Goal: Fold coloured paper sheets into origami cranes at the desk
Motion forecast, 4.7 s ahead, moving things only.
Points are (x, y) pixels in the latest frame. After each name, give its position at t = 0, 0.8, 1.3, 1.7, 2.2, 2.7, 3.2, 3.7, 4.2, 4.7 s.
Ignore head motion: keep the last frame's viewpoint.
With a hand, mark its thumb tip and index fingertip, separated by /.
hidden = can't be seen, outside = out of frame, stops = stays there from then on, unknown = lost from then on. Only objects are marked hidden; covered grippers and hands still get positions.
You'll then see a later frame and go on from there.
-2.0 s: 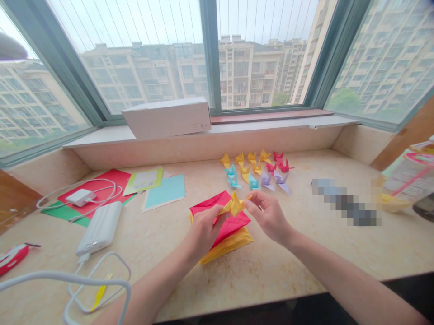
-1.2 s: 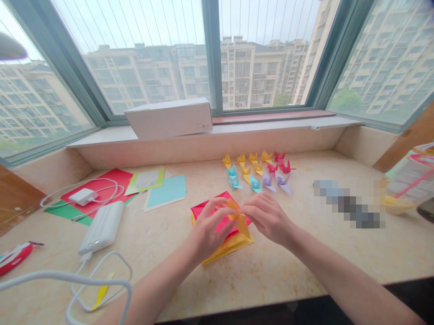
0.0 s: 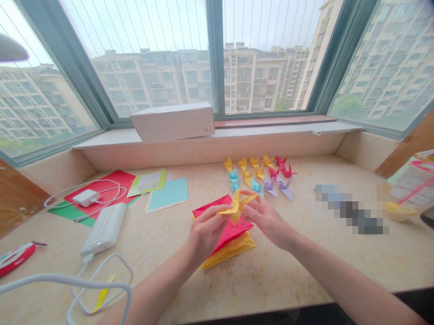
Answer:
yellow origami paper: (237, 206) (236, 208) (228, 203) (225, 203) (227, 209) (229, 210) (230, 208) (234, 211) (232, 215) (227, 204)
left hand: (227, 219)/(237, 214) (240, 223)/(235, 222) (232, 211)/(224, 202) (228, 209)/(223, 198) (232, 215)/(230, 208) (236, 214)/(236, 214) (239, 217)/(238, 216) (239, 217)/(233, 213) (233, 212)/(231, 212) (229, 208)/(226, 210)
right hand: (245, 205)/(241, 195) (240, 215)/(236, 196) (241, 216)/(235, 207) (239, 220)/(234, 214) (241, 213)/(239, 215) (238, 215)/(234, 213) (237, 213)/(237, 211) (237, 219)/(235, 209) (239, 217)/(235, 208) (238, 232)/(227, 208)

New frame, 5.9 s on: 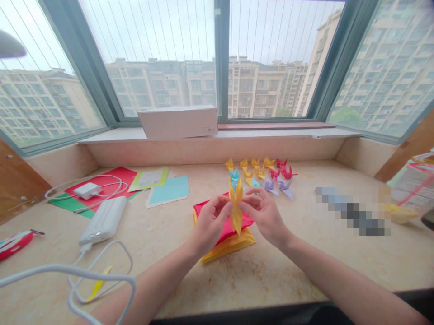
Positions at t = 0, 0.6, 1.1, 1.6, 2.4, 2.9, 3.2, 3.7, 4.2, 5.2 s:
left hand: (234, 204)/(233, 205) (237, 209)/(230, 206) (229, 202)/(227, 198) (234, 205)/(229, 209) (236, 208)/(233, 208) (236, 212)/(237, 217) (234, 209)/(239, 213) (232, 218)/(240, 213) (244, 215)/(238, 200) (241, 211)/(236, 212)
right hand: (240, 204)/(246, 198) (238, 208)/(236, 201) (240, 206)/(243, 199) (242, 207)/(247, 204) (241, 207)/(241, 197) (238, 209)/(238, 210) (237, 211)/(238, 211) (236, 210)/(236, 210) (241, 207)/(240, 208) (239, 207)/(239, 205)

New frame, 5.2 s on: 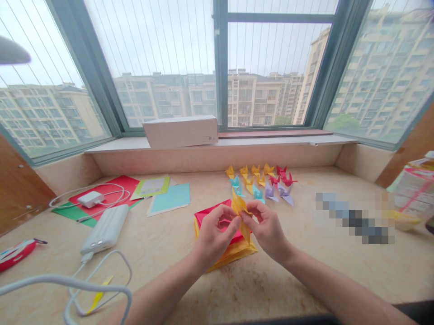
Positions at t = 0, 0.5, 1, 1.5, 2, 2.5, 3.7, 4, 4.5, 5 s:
yellow origami paper: (240, 210) (238, 210) (239, 210) (238, 211) (237, 211) (238, 211) (237, 208) (237, 210) (237, 207) (231, 207)
left hand: (242, 218)/(237, 219) (235, 211)/(234, 216) (235, 211)/(230, 207) (233, 214)/(232, 205) (236, 217)/(235, 206) (239, 218)/(237, 204) (231, 207)/(230, 204) (230, 209)/(232, 200) (222, 210)/(230, 198) (228, 213)/(228, 195)
right hand: (240, 214)/(240, 212) (247, 212)/(238, 207) (249, 209)/(241, 202) (249, 207)/(243, 199) (246, 215)/(244, 207) (246, 212)/(246, 213) (248, 215)/(247, 215) (246, 222)/(244, 224) (247, 218)/(250, 214) (243, 224)/(237, 210)

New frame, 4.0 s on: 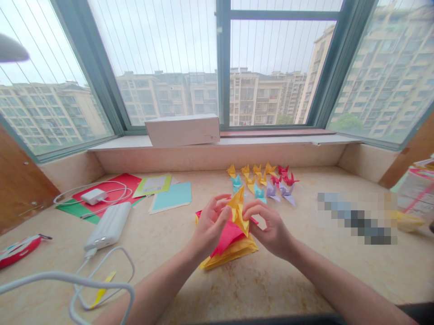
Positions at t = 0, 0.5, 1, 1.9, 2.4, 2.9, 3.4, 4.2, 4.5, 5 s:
yellow origami paper: (238, 209) (238, 206) (232, 206) (246, 205) (240, 212) (238, 212) (241, 217) stops
left hand: (231, 207)/(233, 199) (223, 209)/(232, 197) (230, 212)/(230, 194) (235, 215)/(234, 194) (235, 210)/(226, 193) (229, 209)/(228, 196) (228, 211)/(232, 199) (228, 202)/(227, 204) (229, 202)/(227, 202) (231, 210)/(233, 208)
right hand: (248, 220)/(246, 223) (248, 216)/(252, 213) (244, 223)/(238, 209) (256, 200)/(250, 198) (251, 211)/(245, 207) (250, 213)/(245, 208) (252, 212)/(248, 212) (256, 217)/(245, 211) (255, 210)/(248, 206) (251, 205)/(248, 202)

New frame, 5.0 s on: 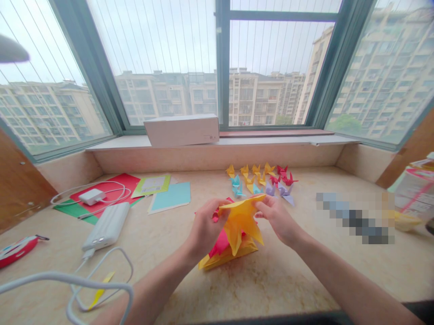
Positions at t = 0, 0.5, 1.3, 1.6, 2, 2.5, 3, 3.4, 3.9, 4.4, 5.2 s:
yellow origami paper: (241, 219) (243, 217) (238, 215) (232, 215) (238, 216) (235, 205) (228, 223) (224, 226) (222, 228) (221, 230) (220, 237)
stack of red and yellow sheets: (225, 238) (225, 238) (225, 238) (225, 238) (225, 238) (225, 238) (225, 238) (225, 238) (225, 238) (225, 238) (219, 252)
left hand: (230, 210)/(232, 208) (229, 215)/(234, 212) (229, 215)/(231, 214) (222, 203)/(222, 213) (224, 212)/(227, 212) (220, 199)/(216, 218) (235, 243)/(241, 246) (231, 227)/(229, 215) (224, 219)/(220, 201) (217, 214)/(218, 202) (222, 221)/(231, 215)
right hand: (250, 205)/(247, 202) (240, 218)/(238, 204) (247, 209)/(245, 198) (244, 223)/(240, 206) (240, 214)/(242, 205) (251, 195)/(248, 200) (239, 208)/(237, 201) (235, 214)/(228, 217) (229, 225)/(229, 218) (240, 249)/(227, 232) (246, 268)/(229, 231)

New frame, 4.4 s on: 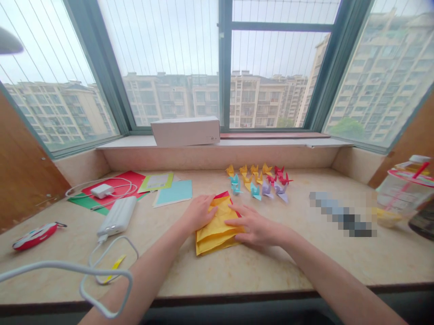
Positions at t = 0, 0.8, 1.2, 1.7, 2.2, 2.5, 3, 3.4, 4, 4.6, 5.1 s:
yellow origami paper: (220, 222) (218, 228) (220, 227) (233, 204) (230, 210) (235, 214) (236, 208) (228, 204) (226, 216) (216, 223) (208, 218)
stack of red and yellow sheets: (218, 227) (217, 235) (218, 232) (231, 202) (229, 208) (233, 212) (236, 206) (230, 204) (230, 216) (220, 222) (212, 220)
left hand: (216, 208)/(217, 198) (221, 214)/(229, 210) (221, 213)/(227, 212) (224, 211)/(223, 196) (226, 202)/(224, 191) (227, 203)/(229, 196) (224, 196)/(224, 194) (219, 193)/(218, 192) (222, 200)/(222, 180) (217, 192)/(211, 204) (217, 199)/(216, 192)
right hand: (236, 238)/(225, 223) (241, 254)/(227, 223) (241, 235)/(227, 224) (247, 198)/(244, 195) (242, 199)/(252, 177) (247, 190)/(251, 183) (247, 190)/(248, 193) (240, 198)/(237, 194) (234, 204)/(229, 205) (228, 213)/(224, 220) (279, 180)/(273, 176)

